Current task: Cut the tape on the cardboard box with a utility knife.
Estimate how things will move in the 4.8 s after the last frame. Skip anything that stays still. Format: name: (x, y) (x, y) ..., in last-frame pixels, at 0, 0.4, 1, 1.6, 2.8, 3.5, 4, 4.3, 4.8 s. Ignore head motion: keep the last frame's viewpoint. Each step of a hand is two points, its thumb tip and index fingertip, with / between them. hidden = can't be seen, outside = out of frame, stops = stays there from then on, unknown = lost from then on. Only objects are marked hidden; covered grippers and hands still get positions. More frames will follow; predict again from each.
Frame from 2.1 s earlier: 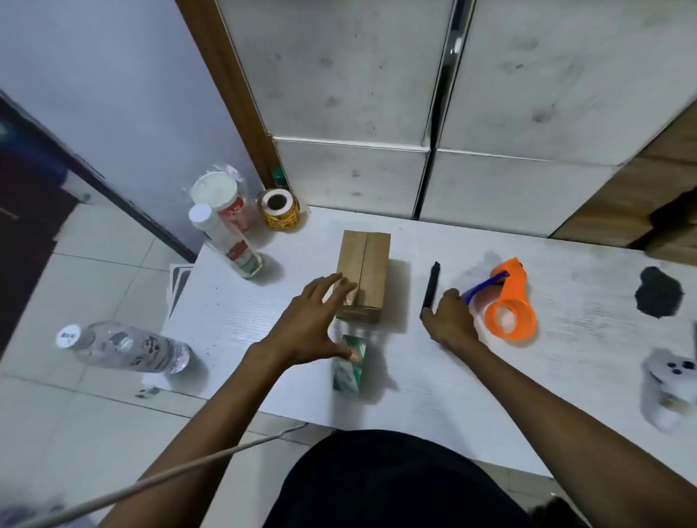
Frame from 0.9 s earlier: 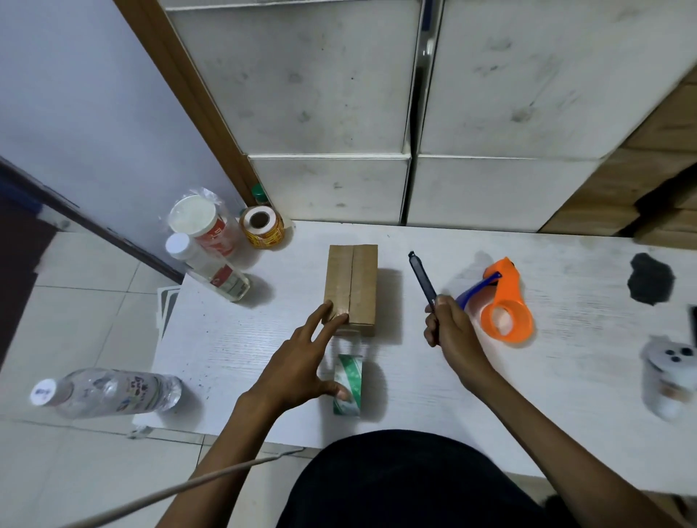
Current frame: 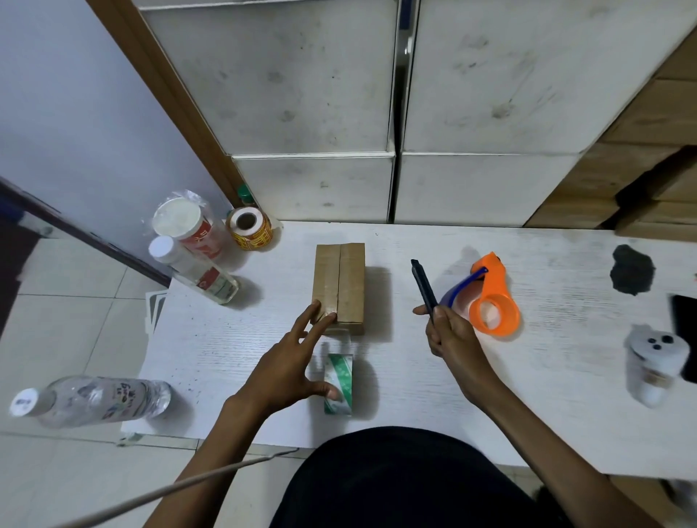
black utility knife: (425, 287) (421, 285) (407, 295) (389, 327) (349, 346) (347, 347) (349, 347) (351, 348) (381, 349)
right hand: (437, 307)/(415, 312) (433, 306)/(420, 322) (422, 314)/(415, 336) (394, 340)/(401, 348) (356, 351)/(343, 328) (358, 354)/(348, 337) (360, 354)/(352, 335) (364, 355)/(354, 334) (397, 355)/(381, 333)

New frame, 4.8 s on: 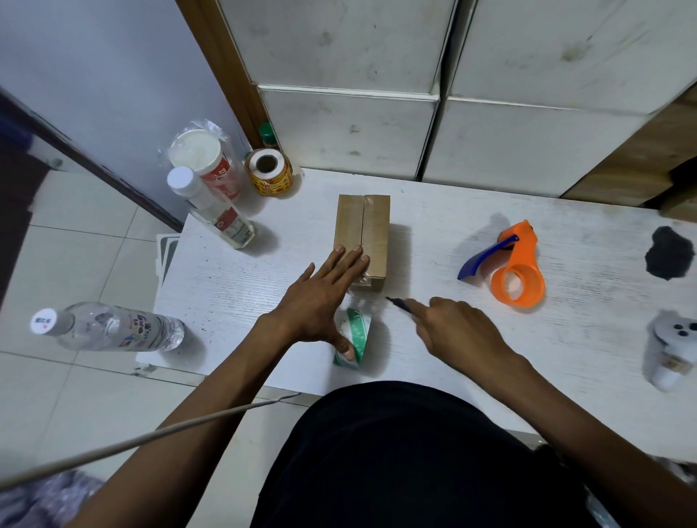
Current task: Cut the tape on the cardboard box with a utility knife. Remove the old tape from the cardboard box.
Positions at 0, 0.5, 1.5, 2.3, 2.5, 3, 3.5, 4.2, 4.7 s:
black utility knife: (403, 306) (448, 291) (456, 293) stops
clear tape roll with green and white core: (352, 339) (352, 339) (352, 339) (351, 344) (351, 346) (350, 350) (350, 352) (353, 350) (358, 354)
left hand: (354, 353)/(363, 254) (358, 352)/(365, 253) (364, 334)/(330, 259) (351, 295)/(354, 298) (360, 311)/(353, 296) (358, 274)/(332, 270) (375, 267)/(375, 233) (363, 340)/(358, 313) (358, 347)/(357, 341)
right hand: (418, 314)/(402, 291) (456, 310)/(459, 282) (372, 306)/(378, 303) (359, 311)/(363, 313) (360, 313)/(364, 314) (356, 322)/(359, 323) (358, 327)/(363, 330) (361, 331)/(364, 331) (361, 345)/(364, 346)

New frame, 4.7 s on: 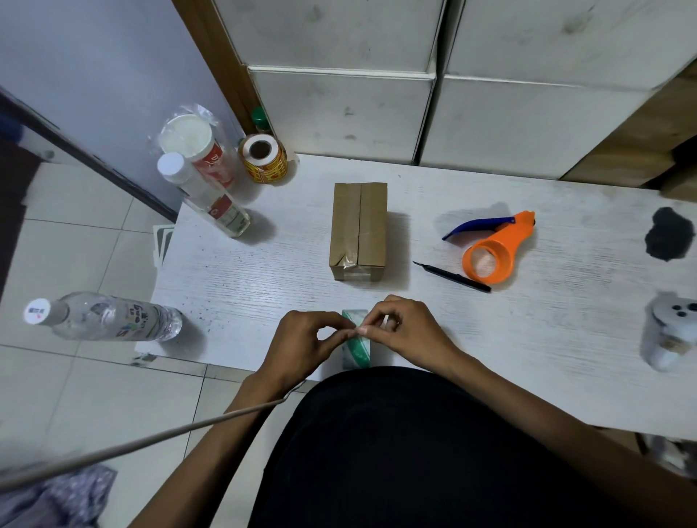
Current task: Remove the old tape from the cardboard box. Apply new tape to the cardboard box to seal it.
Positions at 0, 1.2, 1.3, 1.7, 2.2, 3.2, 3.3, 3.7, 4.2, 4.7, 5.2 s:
left hand: (356, 332)/(355, 326) (351, 352)/(349, 345) (354, 352)/(351, 346) (354, 343)/(351, 343) (350, 343)/(347, 344) (358, 331)/(356, 326) (359, 331)/(356, 331) (363, 325)/(338, 304) (347, 296)/(342, 294) (360, 254)/(359, 246) (354, 266)/(360, 253)
right hand: (359, 330)/(362, 331) (364, 358)/(365, 339) (365, 353)/(367, 346) (362, 348)/(369, 350) (361, 346)/(373, 349) (362, 341)/(366, 347) (363, 335)/(366, 347) (368, 323)/(371, 342) (363, 310)/(365, 334) (372, 255)/(371, 242) (371, 263)/(373, 253)

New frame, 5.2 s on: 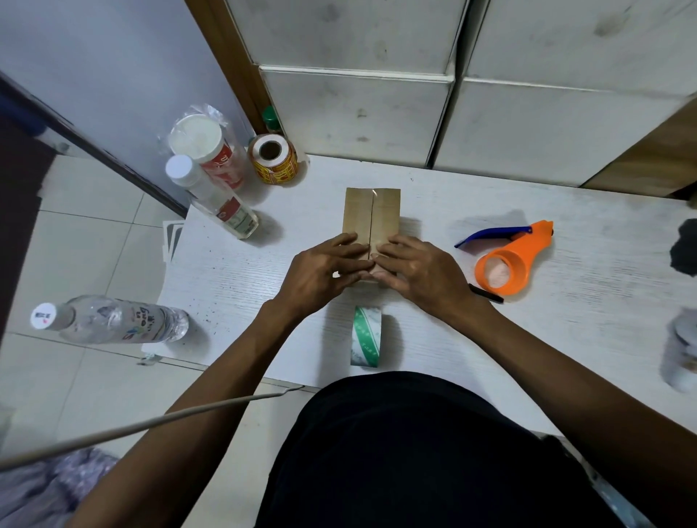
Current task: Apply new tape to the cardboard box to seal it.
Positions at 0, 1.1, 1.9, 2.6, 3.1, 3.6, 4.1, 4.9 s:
small brown cardboard box: (371, 231) (371, 228) (375, 213) (375, 202) stops
clear tape roll with green and white core: (366, 335) (366, 335) (366, 335) (366, 335) (366, 335) (366, 335) (368, 343) (560, 271)
left hand: (363, 275)/(370, 262) (365, 276)/(360, 228) (362, 271)/(370, 211) (366, 245)/(373, 200) (408, 261)/(414, 249) (415, 310)/(413, 292) (376, 330)/(355, 325) (464, 280)/(455, 259)
right hand: (381, 272)/(383, 262) (382, 277)/(383, 242) (377, 267)/(385, 206) (405, 261)/(409, 221) (513, 277)/(529, 271) (509, 282)/(509, 288) (489, 306)/(487, 326) (581, 290)/(584, 277)

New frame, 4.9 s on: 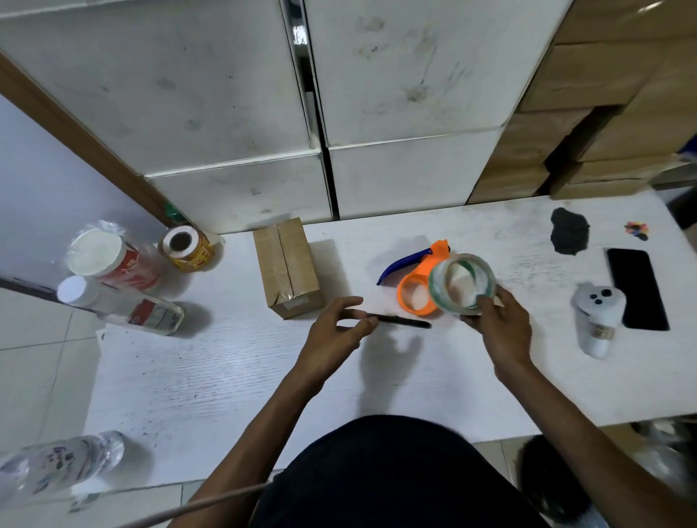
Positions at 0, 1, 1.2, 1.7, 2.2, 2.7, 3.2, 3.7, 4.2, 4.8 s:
black utility knife: (396, 320) (396, 320) (396, 320) (396, 320) (396, 320) (396, 320) (396, 320) (378, 310) (373, 289) (363, 277)
small brown cardboard box: (288, 268) (288, 268) (288, 268) (288, 268) (288, 268) (288, 268) (287, 243) (281, 263) (284, 277) (287, 272)
clear tape roll with green and white core: (462, 284) (463, 264) stops
orange tape dispenser with blue handle: (420, 277) (420, 277) (420, 277) (417, 252) (394, 258) (403, 263) stops
left hand: (375, 320)/(366, 301) (313, 346)/(319, 339) (319, 345)/(325, 339) (316, 365)/(321, 362) (314, 371)/(320, 367) (297, 339)/(292, 309) (291, 321)/(289, 272) (287, 324)/(290, 282) (298, 318)/(290, 293) (293, 325)/(280, 275)
right hand: (481, 297)/(483, 284) (462, 293)/(474, 296) (398, 288)/(444, 290) (382, 263)/(434, 278) (379, 287)/(423, 265) (390, 292)/(442, 283) (400, 338)/(406, 316) (391, 324)/(397, 325) (383, 308)/(377, 313) (374, 298)/(365, 312)

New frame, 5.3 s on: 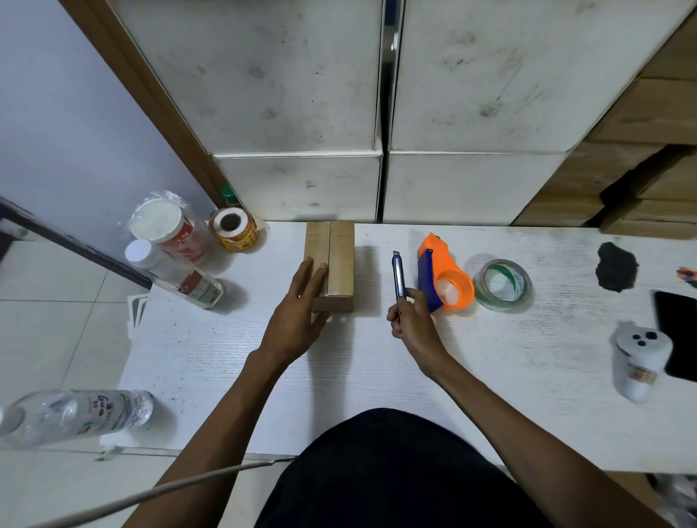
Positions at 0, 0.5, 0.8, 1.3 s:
black utility knife: (399, 279) (390, 269) stops
right hand: (400, 302)/(397, 295) (387, 285)/(386, 297) (381, 286)/(388, 297) (380, 283)/(392, 285)

